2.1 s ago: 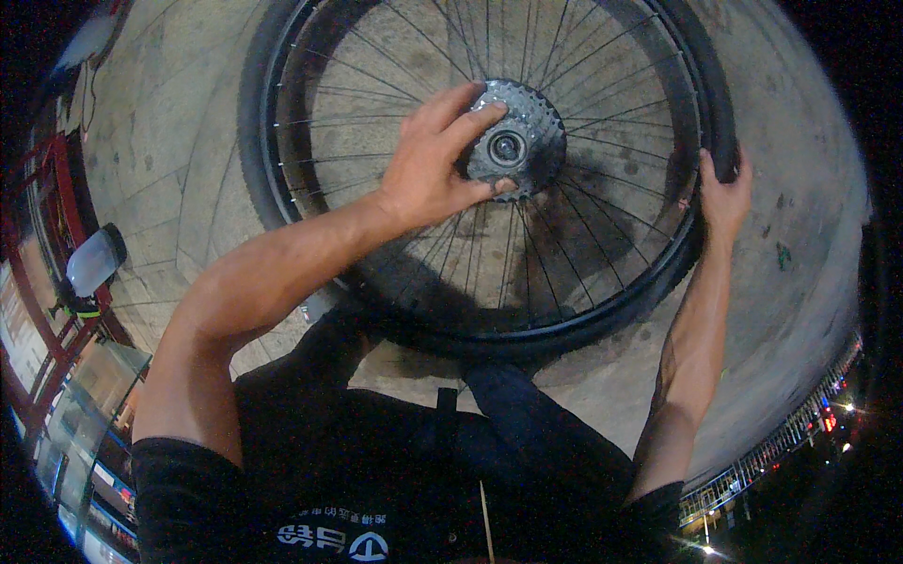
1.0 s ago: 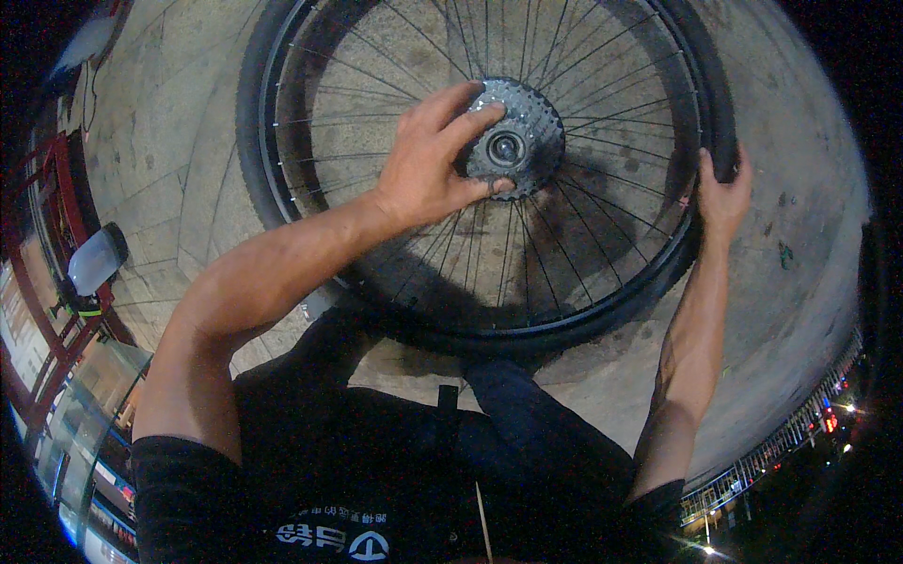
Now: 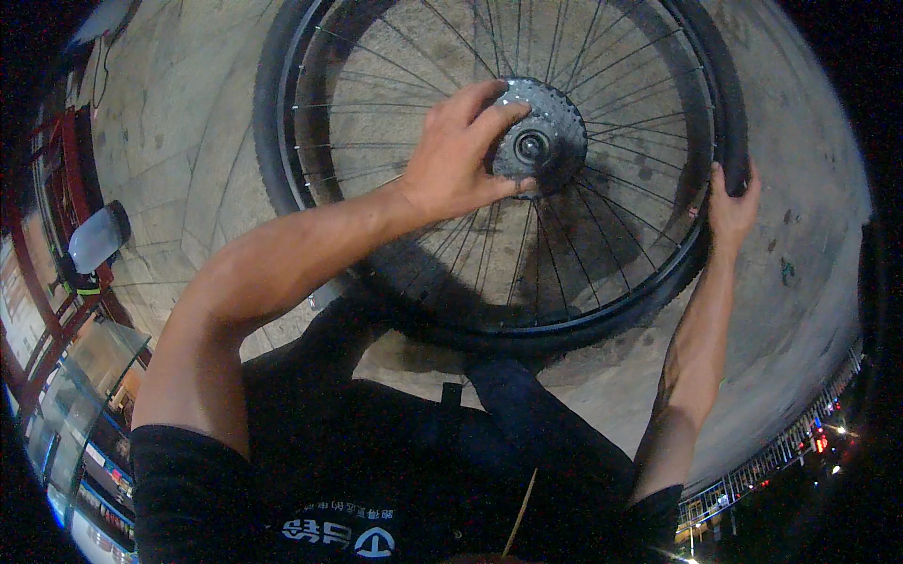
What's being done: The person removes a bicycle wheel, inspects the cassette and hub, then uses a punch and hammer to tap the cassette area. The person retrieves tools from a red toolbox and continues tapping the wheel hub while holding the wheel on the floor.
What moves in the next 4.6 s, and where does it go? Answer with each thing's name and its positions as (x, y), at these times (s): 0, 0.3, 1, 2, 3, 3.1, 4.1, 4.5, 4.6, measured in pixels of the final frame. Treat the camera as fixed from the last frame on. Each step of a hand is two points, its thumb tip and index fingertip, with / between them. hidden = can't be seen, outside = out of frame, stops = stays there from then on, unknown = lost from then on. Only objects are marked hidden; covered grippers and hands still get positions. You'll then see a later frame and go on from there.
left hand: (522, 182)/(525, 102) (518, 189)/(511, 105) (507, 185)/(506, 95) (523, 188)/(529, 115) (486, 176)/(495, 81) (475, 176)/(486, 80) (432, 159)/(471, 82) stops
right hand: (716, 160)/(747, 158) (714, 159)/(744, 159) (718, 156)/(747, 153) (709, 163)/(738, 161) (546, 186)/(573, 123) stops

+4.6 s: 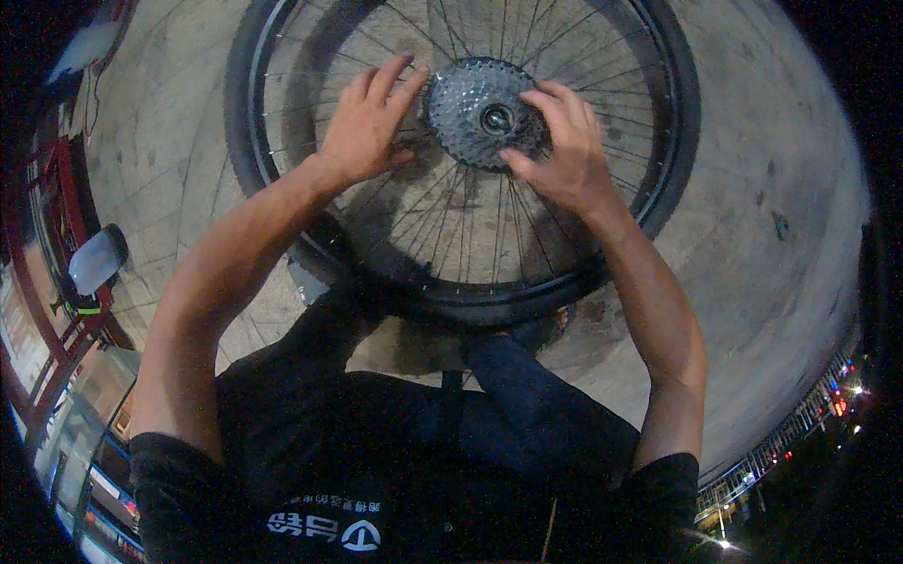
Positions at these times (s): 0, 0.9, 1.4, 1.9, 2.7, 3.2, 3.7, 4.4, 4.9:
right hand: (511, 152)/(527, 94) (510, 152)/(523, 94) (511, 152)/(524, 92) (510, 152)/(523, 91) (515, 148)/(519, 89) (514, 148)/(517, 89) (516, 149)/(519, 90) (517, 150)/(522, 87) (530, 150)/(542, 84)

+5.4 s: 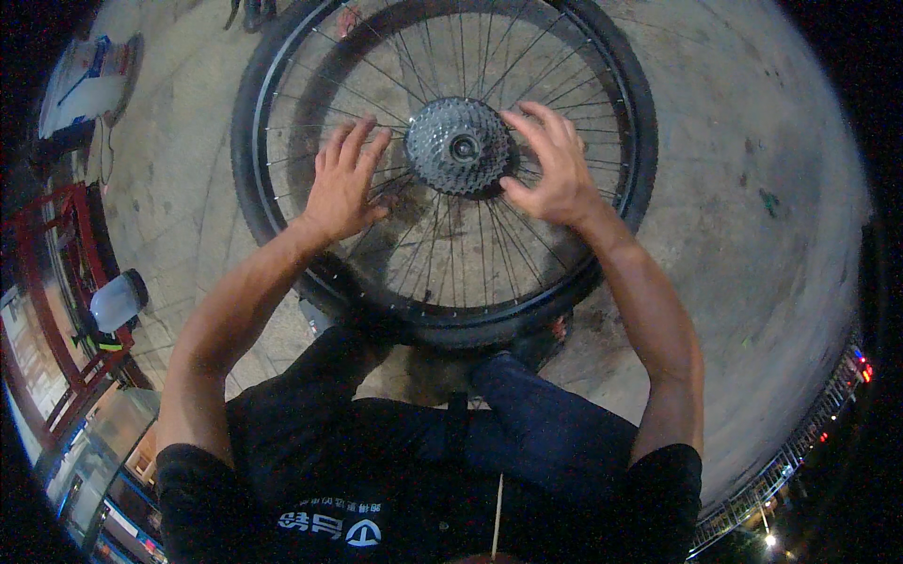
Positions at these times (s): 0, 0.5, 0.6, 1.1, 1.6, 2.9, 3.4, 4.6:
green-handled pliers: (769, 202) (769, 202) (769, 202) (769, 202) (769, 202) (769, 202) (753, 199) (504, 128)
left hand: (377, 209)/(387, 130) (387, 222)/(394, 153) (387, 223)/(394, 155) (389, 246)/(403, 182) (514, 479)/(517, 461) (402, 456)/(402, 437) (687, 191)/(684, 170) (408, 182)/(401, 149)
right hand: (510, 179)/(509, 114) (524, 168)/(528, 119) (520, 167)/(524, 119) (531, 151)/(538, 98) (387, 392)/(385, 299) (739, 295)/(742, 285) (750, 219)/(758, 198) (568, 117)/(531, 105)

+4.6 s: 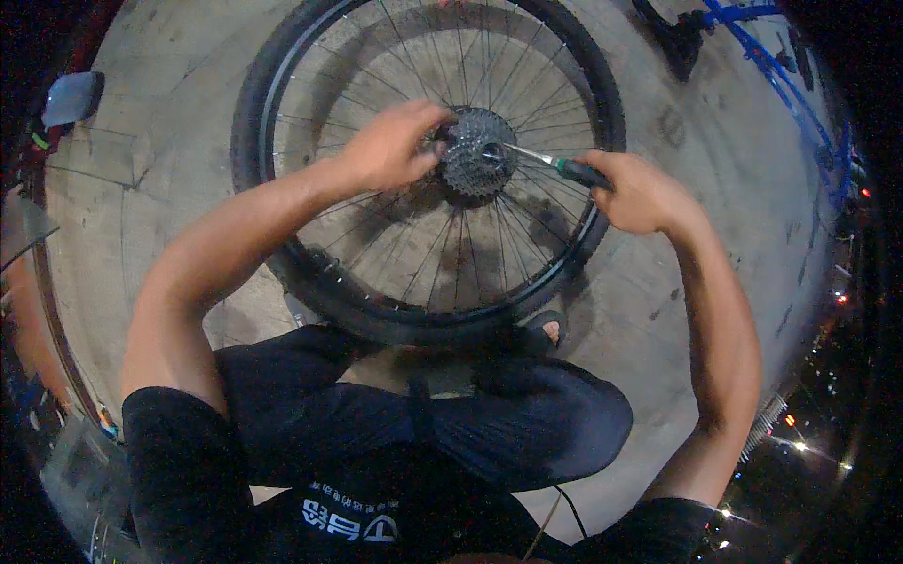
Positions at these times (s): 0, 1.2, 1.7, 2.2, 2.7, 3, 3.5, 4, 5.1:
green-handled pliers: (562, 166) (544, 142) (544, 149) (546, 155) (548, 155) (550, 161) (550, 167) (550, 171) hidden
left hand: (435, 148)/(451, 118) (531, 121)/(534, 104) (522, 137)/(524, 112) (508, 150)/(513, 121) (506, 143)/(509, 116) (509, 149)/(521, 121) (495, 158)/(517, 131) (491, 165)/(514, 139) (259, 562)/(233, 485)
right hand: (603, 192)/(579, 163) (592, 142)/(586, 124) (575, 145)/(569, 131) (580, 153)/(573, 140) (582, 154)/(576, 139) (578, 158)/(572, 145) (574, 166)/(572, 156) (579, 168)/(576, 157) outside

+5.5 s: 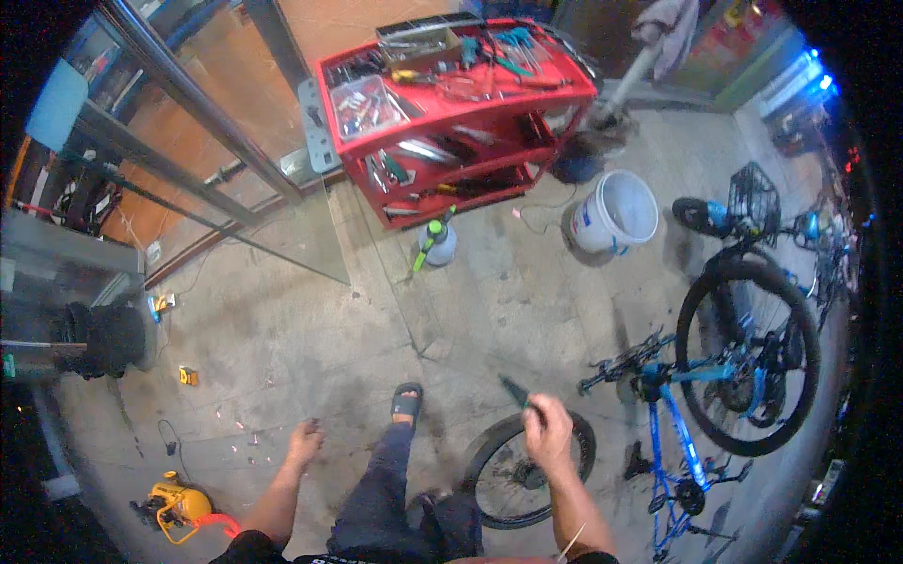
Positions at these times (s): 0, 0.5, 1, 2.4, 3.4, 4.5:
green-handled pliers: (518, 393) (510, 105) (451, 97) (423, 98) stops
left hand: (321, 432)/(315, 421) (443, 321)/(434, 306) (574, 185)/(567, 150) (366, 330)/(363, 338) (397, 314)/(395, 319) (397, 281)/(394, 287)
right hand: (528, 411)/(531, 399) (540, 122)/(543, 116) (481, 104)/(482, 108) (475, 102)/(472, 103) (416, 121)/(411, 120) (547, 88)/(548, 86)

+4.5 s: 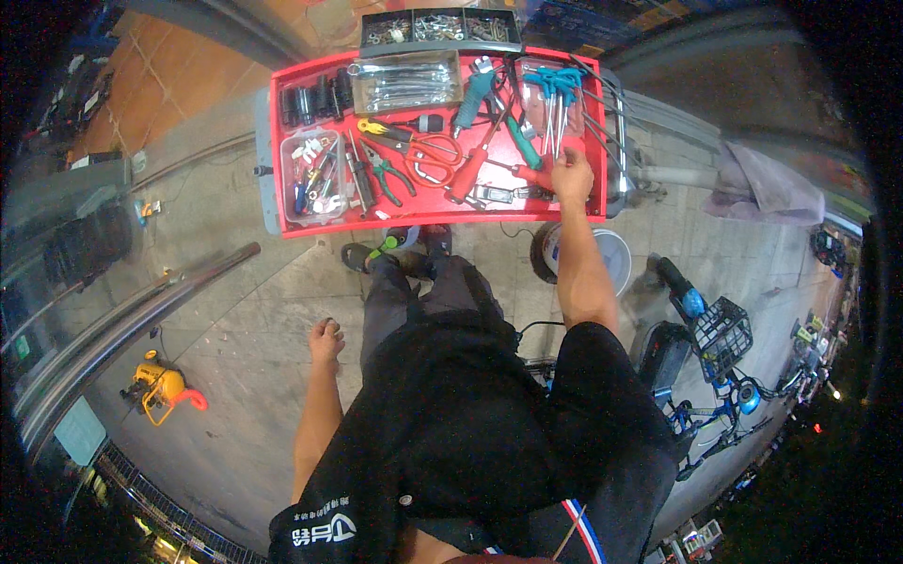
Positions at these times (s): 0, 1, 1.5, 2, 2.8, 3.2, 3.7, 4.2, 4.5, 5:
red-handled screwdriver: (528, 173) (528, 173) (528, 173) (528, 173) (528, 173) (528, 173) (530, 174) (532, 175) (558, 194) (502, 250)
red-handled scissors: (427, 157) (427, 157) (427, 157) (427, 157) (418, 158) (413, 162) stops
left hand: (334, 322)/(333, 319) (343, 322)/(341, 318) (344, 325)/(342, 321) (341, 325)/(339, 320) (344, 323)/(342, 319) (347, 327)/(345, 322) (346, 326)/(342, 320) (341, 320)/(338, 314) (338, 318)/(336, 310) (399, 286)/(388, 250)
right hand: (561, 156)/(566, 149) (449, 137)/(456, 120) (460, 148)/(469, 131) (468, 144)/(474, 129) (427, 178)/(435, 163) (421, 194)/(425, 174) (524, 174)/(533, 156) (549, 192)/(555, 172) (571, 211)/(581, 193) (524, 269)/(528, 245)

